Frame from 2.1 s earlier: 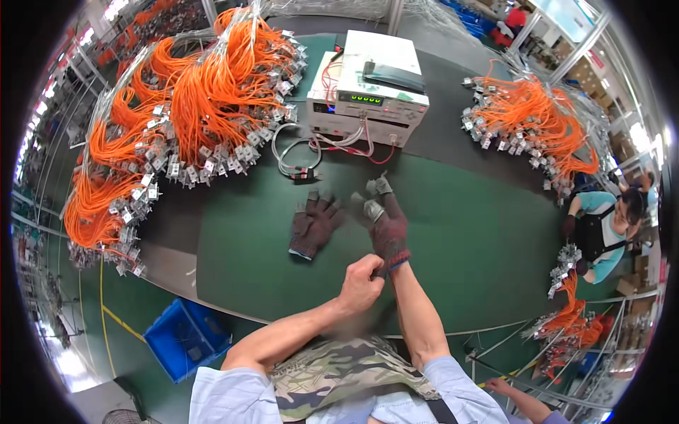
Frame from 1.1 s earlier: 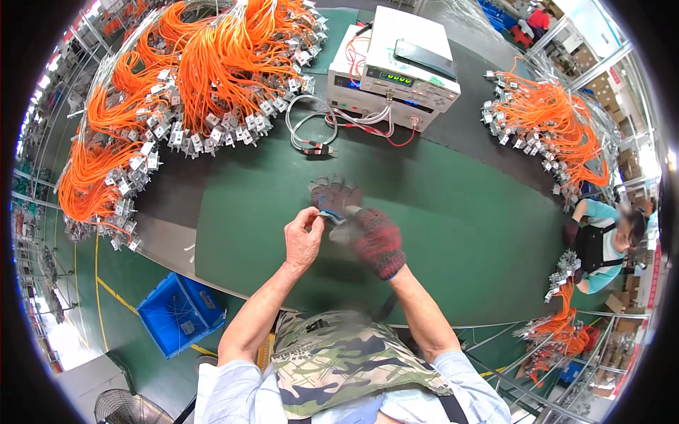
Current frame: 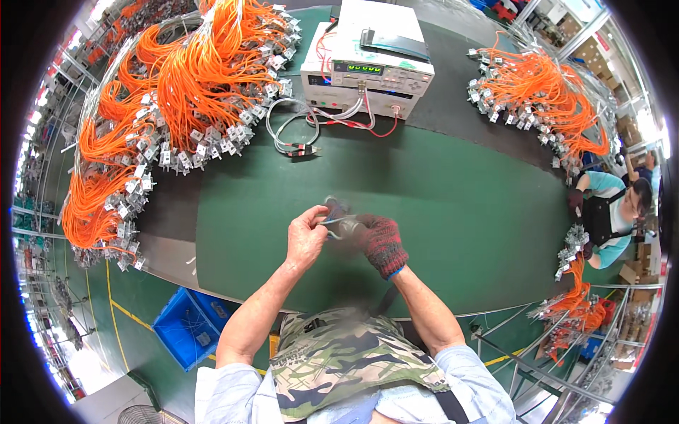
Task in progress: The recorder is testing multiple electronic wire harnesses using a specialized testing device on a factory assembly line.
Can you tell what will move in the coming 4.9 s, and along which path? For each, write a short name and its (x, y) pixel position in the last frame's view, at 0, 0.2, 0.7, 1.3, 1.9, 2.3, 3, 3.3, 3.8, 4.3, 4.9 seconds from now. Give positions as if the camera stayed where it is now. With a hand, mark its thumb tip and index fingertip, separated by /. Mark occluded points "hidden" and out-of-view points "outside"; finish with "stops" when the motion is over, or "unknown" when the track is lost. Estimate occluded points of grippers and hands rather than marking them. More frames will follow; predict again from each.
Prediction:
left hand: (323, 229)/(329, 209) (330, 227)/(334, 211) (345, 234)/(353, 227) (334, 248)/(334, 238) (335, 208)/(343, 187) (328, 208)/(341, 192) (346, 185)/(358, 181) (336, 177)/(344, 171) (342, 194)/(345, 165) (237, 159)/(250, 114) (188, 147)/(220, 116)
right hand: (346, 226)/(347, 222) (346, 230)/(351, 222) (362, 220)/(363, 217) (348, 202)/(351, 196) (329, 214)/(331, 211) (309, 228)/(308, 224) (316, 237)/(323, 239) (317, 247)/(321, 245) (314, 277)/(317, 272) (254, 259)/(252, 249) (262, 141)/(267, 135)

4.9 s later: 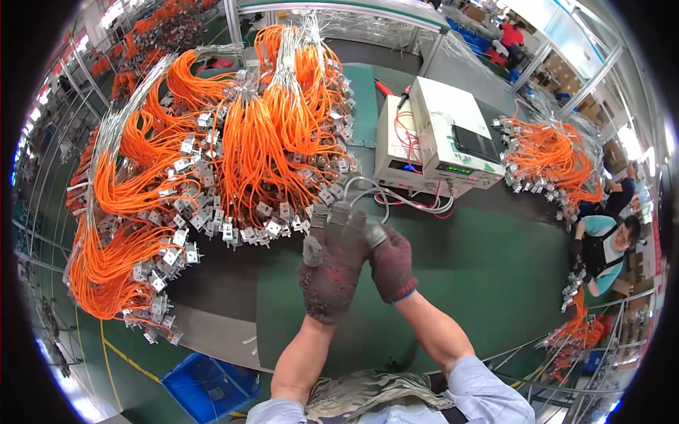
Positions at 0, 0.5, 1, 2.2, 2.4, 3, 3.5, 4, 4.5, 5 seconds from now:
bundle of orange wire harnesses: (263, 140) (263, 140) (271, 141) (308, 257) (350, 302) (360, 305) (360, 298) (359, 308) (356, 314) (356, 313)
left hand: (306, 245)/(331, 206) (314, 246)/(329, 213) (249, 95)/(204, 102) (304, 236)/(300, 206) (364, 273)/(355, 238) (376, 277)/(376, 254) (366, 264)/(366, 249) (370, 269)/(370, 253) (384, 286)/(365, 264) (368, 203)/(348, 201)
right hand: (369, 235)/(363, 225) (338, 262)/(325, 252) (355, 258)/(338, 251) (290, 293)/(270, 266) (338, 349)/(322, 306) (393, 334)/(362, 295) (383, 320)/(355, 290) (380, 319)/(352, 292) (359, 325)/(338, 311) (373, 337)/(350, 322)

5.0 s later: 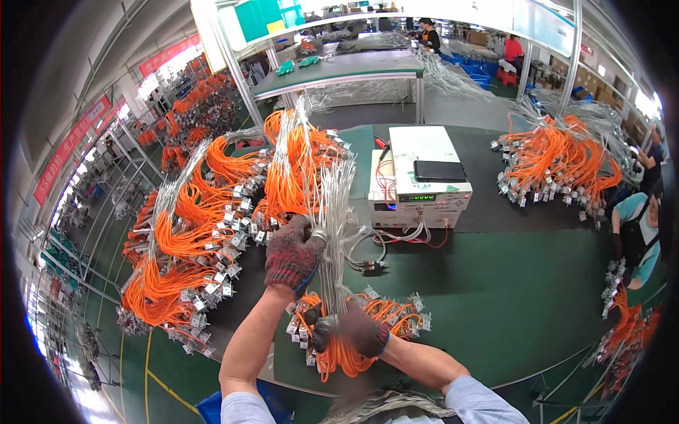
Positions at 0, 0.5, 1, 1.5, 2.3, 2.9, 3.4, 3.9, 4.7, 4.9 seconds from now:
bundle of orange wire harnesses: (337, 323) (325, 335) (342, 338) (338, 337) (454, 304) (520, 321) (503, 329) (535, 312) (435, 293) (430, 299)
left hand: (322, 231)/(312, 232) (327, 252)/(324, 245) (315, 277)/(320, 275) (286, 241)/(283, 214) (372, 302)/(371, 281) (440, 354)/(448, 333) (461, 302)/(466, 274) (419, 305)/(418, 293) (415, 265)/(413, 261) (403, 246)/(394, 249)
right hand: (323, 326)/(313, 318) (301, 338)/(298, 327) (312, 356)/(308, 349) (313, 349)/(311, 349) (503, 254)/(489, 259) (579, 287)/(567, 299) (556, 306)/(540, 314) (592, 283)/(576, 294) (382, 281)/(381, 273) (384, 284)/(390, 272)

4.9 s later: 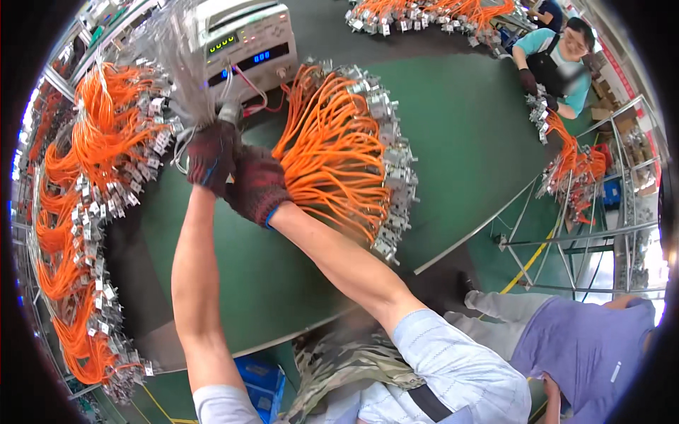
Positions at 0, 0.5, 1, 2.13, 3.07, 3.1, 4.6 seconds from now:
bundle of orange wire harnesses: (302, 170) (298, 180) (282, 179) (289, 177) (282, 175) (283, 175) (283, 183)
left hand: (233, 120)/(229, 132) (257, 148)/(243, 139) (255, 140)/(246, 134) (331, 225)/(307, 199) (341, 264)/(341, 243) (342, 264)/(341, 241) (385, 253)/(359, 214)
right hand: (227, 178)/(229, 159) (372, 265)/(393, 223) (349, 281)/(351, 255) (381, 245)/(366, 231) (359, 295)/(364, 252) (365, 288)/(377, 242) (369, 223)/(382, 188)

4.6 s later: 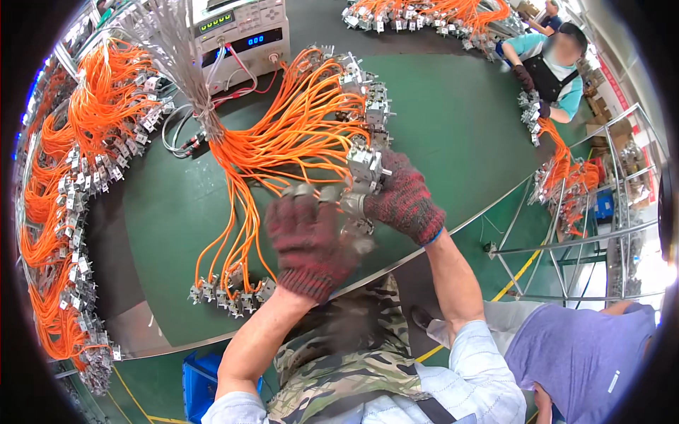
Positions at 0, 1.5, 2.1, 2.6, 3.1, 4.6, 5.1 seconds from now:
left hand: (362, 236)/(335, 191) (310, 290)/(310, 275) (351, 169)/(347, 139) (353, 196)/(344, 183) (332, 184)/(333, 161) (370, 181)/(356, 169) (344, 228)/(323, 226)
right hand: (345, 199)/(360, 166) (338, 282)/(341, 263) (373, 187)/(384, 153) (342, 241)/(364, 215) (356, 252)/(370, 226) (397, 177)/(393, 150) (370, 210)/(369, 191)

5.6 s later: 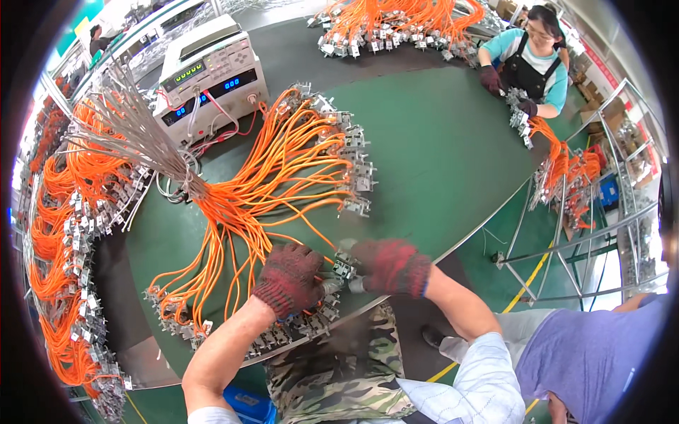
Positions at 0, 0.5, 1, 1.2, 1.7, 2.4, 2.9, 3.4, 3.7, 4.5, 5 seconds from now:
left hand: (330, 285)/(317, 270) (348, 227)/(341, 209) (343, 192)/(337, 172) (349, 197)/(343, 182) (341, 210)/(345, 190) (369, 210)/(357, 190) (375, 230)/(361, 222) (345, 306)/(339, 281) (344, 301)/(343, 276) (359, 221)/(351, 219) (354, 252)/(346, 247)
right hand: (359, 276)/(353, 247) (350, 245)/(355, 211) (349, 186)/(363, 154) (350, 199)/(359, 175) (368, 233)/(379, 212) (371, 158)/(376, 128) (362, 196)/(365, 168) (358, 247)/(364, 223) (385, 203)/(384, 188) (345, 144)/(352, 116) (371, 216)/(375, 192)

